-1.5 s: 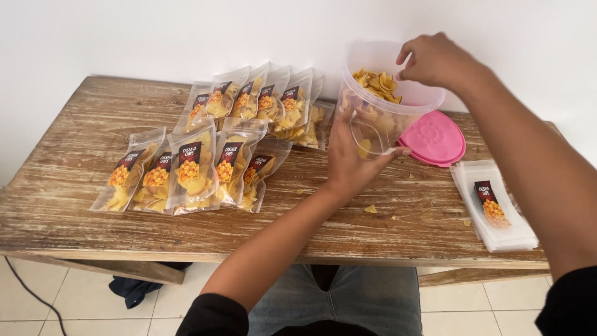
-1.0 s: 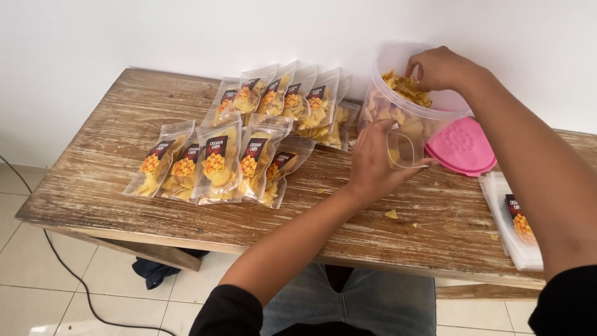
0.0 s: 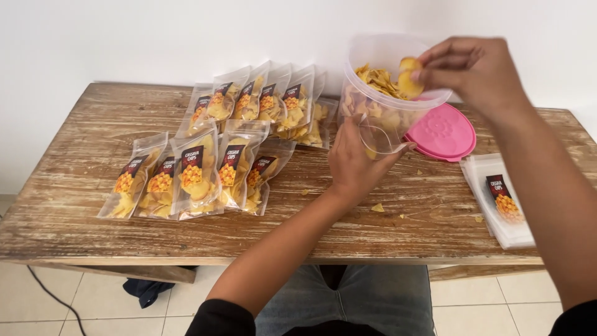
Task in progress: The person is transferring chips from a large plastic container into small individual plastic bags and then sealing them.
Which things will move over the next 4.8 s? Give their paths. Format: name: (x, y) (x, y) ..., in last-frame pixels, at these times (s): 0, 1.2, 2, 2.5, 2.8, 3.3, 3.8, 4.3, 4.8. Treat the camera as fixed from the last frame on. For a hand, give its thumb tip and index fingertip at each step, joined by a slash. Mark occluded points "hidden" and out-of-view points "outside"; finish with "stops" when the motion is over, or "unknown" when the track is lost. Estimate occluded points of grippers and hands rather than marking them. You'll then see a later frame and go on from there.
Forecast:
clear zip bag with cassava chips label: (375, 143) (362, 137) (368, 141) (371, 143) (375, 147) (376, 151) (362, 136) (366, 139) (371, 141)
pinch of yellow cassava chips: hidden hidden (405, 77) (379, 134) hidden hidden hidden hidden hidden
bunch of yellow cassava chips: hidden hidden hidden hidden hidden hidden (386, 74) (399, 88) (384, 121)
left hand: (406, 149)/(361, 118) (399, 137)/(343, 111) (403, 143)/(353, 116) (404, 148)/(358, 116) (410, 151)/(360, 116) (414, 157)/(366, 122) (400, 139)/(349, 113) (401, 142)/(349, 113) (400, 143)/(361, 117)
right hand: (411, 82)/(416, 64) (400, 110)/(391, 105) (410, 76)/(408, 69) (384, 136)/(392, 124) (392, 126)/(391, 116) (394, 94)/(364, 95) (391, 87)/(391, 72) (397, 98)/(405, 85) (382, 132)/(397, 112)

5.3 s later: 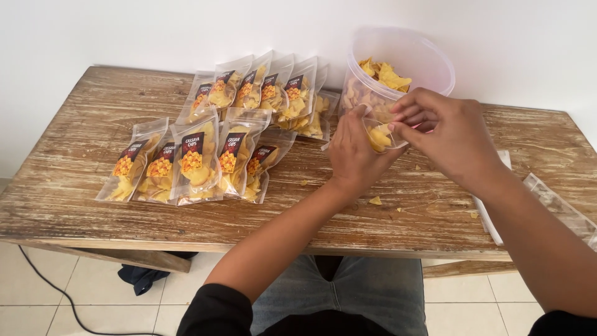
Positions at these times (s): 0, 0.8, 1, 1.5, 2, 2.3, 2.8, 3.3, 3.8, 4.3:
clear zip bag with cassava chips label: (377, 139) (389, 148) (395, 146) (390, 146) (391, 149) (387, 154) (390, 153) (386, 157) (385, 160) (384, 154)
left hand: (408, 142)/(364, 108) (389, 116)/(384, 108) (381, 112)/(378, 116) (381, 105)/(371, 112) (384, 110)/(379, 117) (403, 125)/(396, 124) (402, 119)/(394, 118) (402, 124)/(396, 122) (394, 122)/(395, 123) (392, 119)/(380, 98)
right hand: (391, 132)/(390, 117) (408, 113)/(404, 96) (426, 107)/(436, 98) (418, 123)/(411, 135) (416, 118)/(410, 127) (403, 124)/(404, 124) (407, 123)/(406, 121) (398, 130)/(402, 127) (397, 131)/(400, 127) (415, 121)/(413, 131)

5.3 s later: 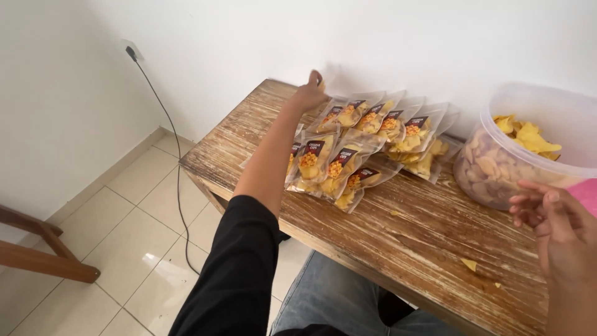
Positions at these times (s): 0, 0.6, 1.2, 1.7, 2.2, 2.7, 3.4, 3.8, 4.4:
clear zip bag with cassava chips label: (322, 86) (326, 100) (317, 105) stops
clear zip bag with cassava chips label: outside outside outside outside outside outside outside (477, 199) (490, 210)
left hand: (328, 99)/(322, 82) (331, 95)/(324, 88) (477, 113)/(466, 80) (520, 246)/(535, 235) (526, 267)/(535, 263) (527, 264)/(533, 260) (534, 249)/(524, 248) (515, 216)/(496, 218) (507, 209)/(492, 226)
right hand: (549, 194)/(525, 187) (545, 193)/(520, 189) outside/(563, 196) outside outside outside outside (490, 224)/(506, 224) (493, 229)/(494, 226)

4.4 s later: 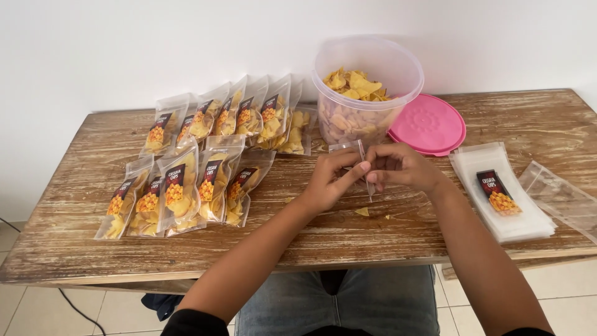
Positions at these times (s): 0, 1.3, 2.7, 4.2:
clear zip bag with cassava chips label: (356, 166) (345, 151) (341, 138) (350, 147)
left hand: (367, 160)/(364, 179) (367, 171)/(356, 186) (386, 147)/(339, 120) (370, 154)/(362, 123)
right hand: (366, 180)/(366, 176) (358, 152)/(357, 153) (369, 98)/(362, 82) (374, 154)/(373, 144)

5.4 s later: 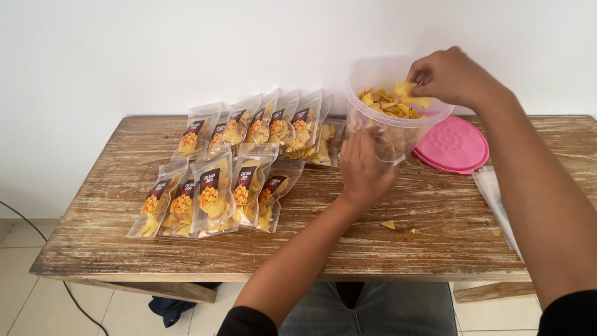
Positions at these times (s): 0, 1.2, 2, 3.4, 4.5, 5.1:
clear zip bag with cassava chips label: (381, 151) (381, 149) (388, 154) (378, 142) (379, 145) (355, 138)
pinch of yellow cassava chips: hidden hidden hidden (405, 118) (379, 140) hidden
left hand: (394, 153)/(380, 131) (401, 150)/(376, 128) (408, 164)/(388, 132) (409, 150)/(372, 123) (404, 149)/(369, 121) (374, 126)/(349, 101)
right hand: (412, 96)/(410, 90) (414, 92)/(409, 83) (403, 122)/(392, 106) (417, 127)/(409, 117) (386, 135)/(379, 129) (425, 117)/(411, 121)

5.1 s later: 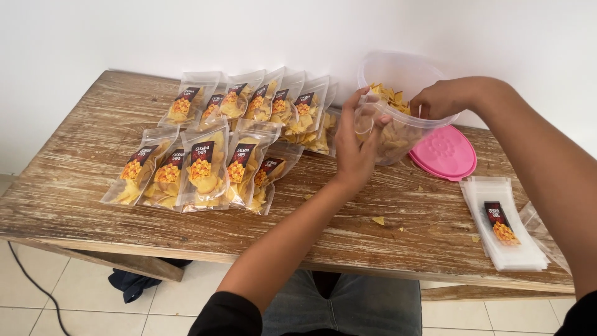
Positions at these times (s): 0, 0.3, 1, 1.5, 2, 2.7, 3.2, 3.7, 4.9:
clear zip bag with cassava chips label: (367, 128) (371, 129) (385, 139) (385, 138) (372, 134) (377, 132) stops
large yellow cassava chip: hidden (415, 110) (425, 116) (394, 128) hidden hidden hidden hidden hidden
pinch of yellow cassava chips: hidden hidden hidden hidden hidden (401, 102) (417, 93) (399, 114) hidden
left hand: (389, 118)/(365, 89) (407, 131)/(365, 96) (415, 148)/(376, 107) (413, 146)/(376, 108) (394, 133)/(368, 111) (392, 142)/(365, 108) (401, 134)/(368, 110) (413, 144)/(374, 109) (409, 143)/(374, 112)
right hand: (431, 119)/(415, 121) (421, 130)/(418, 122) (442, 122)/(424, 122) (411, 129)/(398, 126) (409, 106)/(401, 99) (401, 122)/(395, 112) (422, 101)/(418, 89) (402, 124)/(398, 112) (417, 95)/(413, 85)

